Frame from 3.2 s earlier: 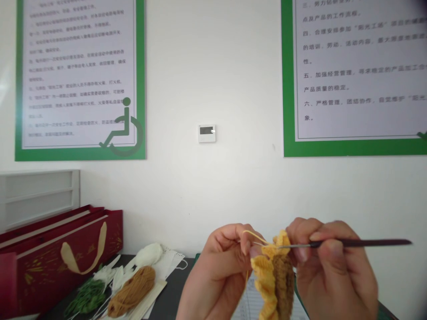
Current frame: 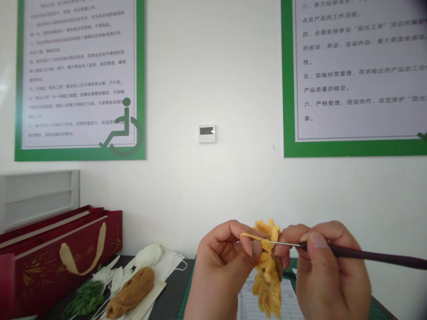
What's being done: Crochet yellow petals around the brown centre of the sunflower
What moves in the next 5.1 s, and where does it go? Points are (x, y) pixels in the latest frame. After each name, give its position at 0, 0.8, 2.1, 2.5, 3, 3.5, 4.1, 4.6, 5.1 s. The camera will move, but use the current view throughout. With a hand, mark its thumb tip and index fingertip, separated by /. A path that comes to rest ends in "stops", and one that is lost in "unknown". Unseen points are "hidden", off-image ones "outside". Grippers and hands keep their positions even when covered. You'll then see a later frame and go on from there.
crochet hook with dark handle: (346, 252) (316, 237) (308, 229) (331, 238) (308, 238) (299, 241) (304, 233) (327, 241) (337, 245)
yellow and brown crocheted sunflower: (268, 268) (271, 269) (272, 282) (268, 288) (272, 273) (278, 276) (277, 281) (273, 283) (274, 284)
left hand: (271, 243)/(253, 261) (267, 242)/(240, 252) (264, 258)/(250, 255) (258, 267)/(248, 249) (266, 242)/(245, 252) (273, 260)/(249, 253) (272, 252)/(260, 257) (268, 247)/(258, 255) (269, 247)/(259, 256)
right hand: (311, 232)/(306, 249) (290, 228)/(291, 247) (307, 225)/(295, 235) (319, 236)/(307, 242) (282, 235)/(283, 241) (291, 243)/(284, 246) (301, 235)/(289, 244) (309, 244)/(296, 249) (312, 252)/(299, 252)

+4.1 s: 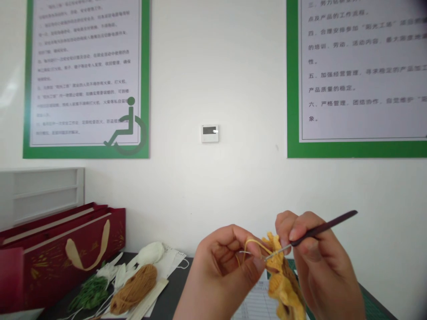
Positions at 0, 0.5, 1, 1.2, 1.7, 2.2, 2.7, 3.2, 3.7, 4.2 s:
crochet hook with dark handle: (310, 234) (335, 241) (345, 246) (345, 247) (307, 300) (337, 277) (296, 278) (351, 253) (301, 245) (301, 224)
yellow and brown crocheted sunflower: (283, 281) (279, 283) (280, 284) (279, 283) (275, 281) (277, 277) (271, 279) (272, 278) (271, 277) (297, 279)
left hand: (277, 252)/(265, 257) (273, 247)/(263, 254) (274, 247)/(263, 255) (276, 247)/(264, 256) (273, 247)/(254, 254) (269, 246)/(250, 244) (272, 250)/(257, 244) (267, 246)/(256, 256) (274, 252)/(254, 253) (209, 222)/(200, 214)
right hand: (307, 235)/(294, 244) (316, 245)/(302, 249) (319, 253)/(306, 252) (313, 254)/(302, 254) (288, 272)/(283, 284) (282, 255)/(284, 259) (290, 259)/(287, 278) (314, 245)/(304, 249) (285, 247)/(279, 243) (299, 232)/(292, 232)

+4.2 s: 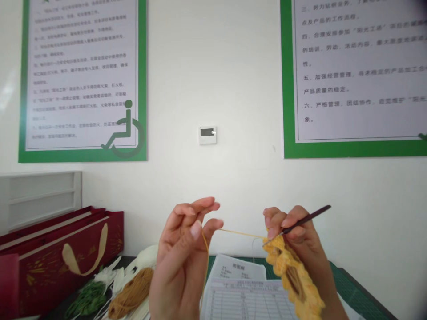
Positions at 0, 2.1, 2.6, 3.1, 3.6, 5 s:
crochet hook with dark handle: (298, 224) (334, 291) (314, 235) (355, 282) (314, 238) (324, 256)
yellow and brown crocheted sunflower: (294, 279) (289, 290) (283, 287) (291, 287) (281, 280) (291, 288)
left hand: (207, 224)/(197, 216) (293, 261)/(245, 204) (287, 260)/(238, 197) (296, 267)/(257, 206) (278, 248)/(241, 200) (289, 260)/(243, 206)
right hand: (295, 232)/(289, 232) (304, 268)/(306, 275) (319, 234)/(307, 247) (325, 265)/(321, 266) (290, 234)/(287, 239) (294, 252)/(292, 255)

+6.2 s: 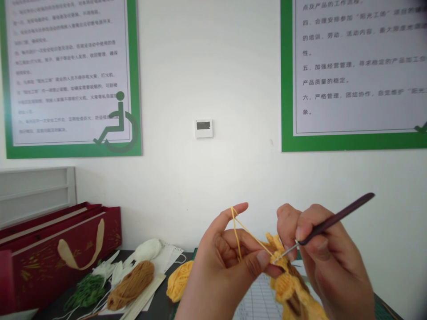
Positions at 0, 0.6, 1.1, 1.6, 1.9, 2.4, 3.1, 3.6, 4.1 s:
crochet hook with dark handle: (323, 227) (347, 259) (314, 300) (323, 277) (297, 271) (345, 242) (315, 268) (318, 246) (308, 230)
yellow and brown crocheted sunflower: (290, 284) (286, 283) (281, 280) (276, 272) (268, 265) (267, 270) (274, 268) (277, 272) (270, 274)
left hand: (278, 249)/(246, 207) (270, 243)/(240, 206) (276, 246)/(248, 201) (274, 243)/(246, 202) (272, 238)/(240, 201) (267, 235)/(237, 198) (272, 237)/(238, 192) (273, 253)/(235, 189) (269, 261)/(242, 196)
right hand: (316, 234)/(300, 242) (305, 254)/(295, 255) (288, 276)/(287, 282) (278, 260)/(282, 261) (275, 254)/(276, 263) (310, 235)/(299, 239) (283, 247)/(281, 246) (301, 247)/(292, 249) (309, 226)/(296, 236)

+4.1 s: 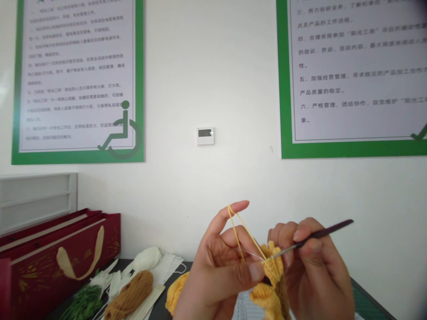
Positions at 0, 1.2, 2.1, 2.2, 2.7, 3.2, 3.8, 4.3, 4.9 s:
crochet hook with dark handle: (309, 239) (280, 230) (294, 232) (302, 233) (339, 270) (292, 302) (280, 279) (299, 233) (321, 278)
yellow and brown crocheted sunflower: (273, 284) (268, 284) (269, 287) (269, 287) (266, 286) (265, 285) (256, 274) (264, 278) (275, 279)
left hand: (272, 271)/(243, 204) (273, 255)/(258, 220) (265, 252)/(243, 208) (265, 252)/(244, 209) (262, 248)/(245, 210) (272, 255)/(242, 208) (264, 243)/(232, 202) (264, 244)/(241, 207) (273, 260)/(256, 210)
right hand: (309, 235)/(297, 245) (282, 222)/(276, 242) (295, 236)/(285, 239) (299, 238)/(289, 241) (300, 263)/(297, 261) (276, 267)/(275, 280) (270, 252)/(268, 269) (290, 231)/(285, 247) (294, 259)/(294, 263)

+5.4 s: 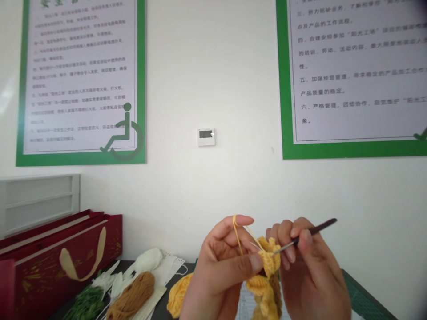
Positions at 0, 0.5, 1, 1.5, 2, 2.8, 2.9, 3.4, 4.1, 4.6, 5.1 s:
crochet hook with dark handle: (304, 236) (306, 237) (337, 247) (343, 272) (341, 292) (320, 287) (318, 286) (308, 288) (301, 289) (308, 295) (306, 285)
yellow and brown crocheted sunflower: (267, 283) (271, 290) (269, 292) (274, 292) (278, 290) (277, 289) (274, 289) (270, 284) (273, 287) (282, 293) (276, 284)
left hand: (268, 258)/(251, 220) (276, 255)/(258, 222) (271, 252)/(258, 224) (268, 249)/(258, 223) (275, 253)/(257, 220) (274, 255)/(255, 220) (276, 255)/(255, 220) (259, 234)/(251, 219) (256, 241)/(252, 220) (298, 273)/(269, 227) (273, 248)/(249, 215)
right hand: (303, 232)/(296, 251) (293, 243)/(289, 243) (308, 250)/(305, 248) (300, 259)/(304, 258) (295, 271)/(292, 267) (288, 266)/(290, 268) (283, 264)/(285, 265) (287, 267)/(281, 266) (289, 270)/(289, 272) (306, 272)/(296, 272) (282, 263)/(285, 269)

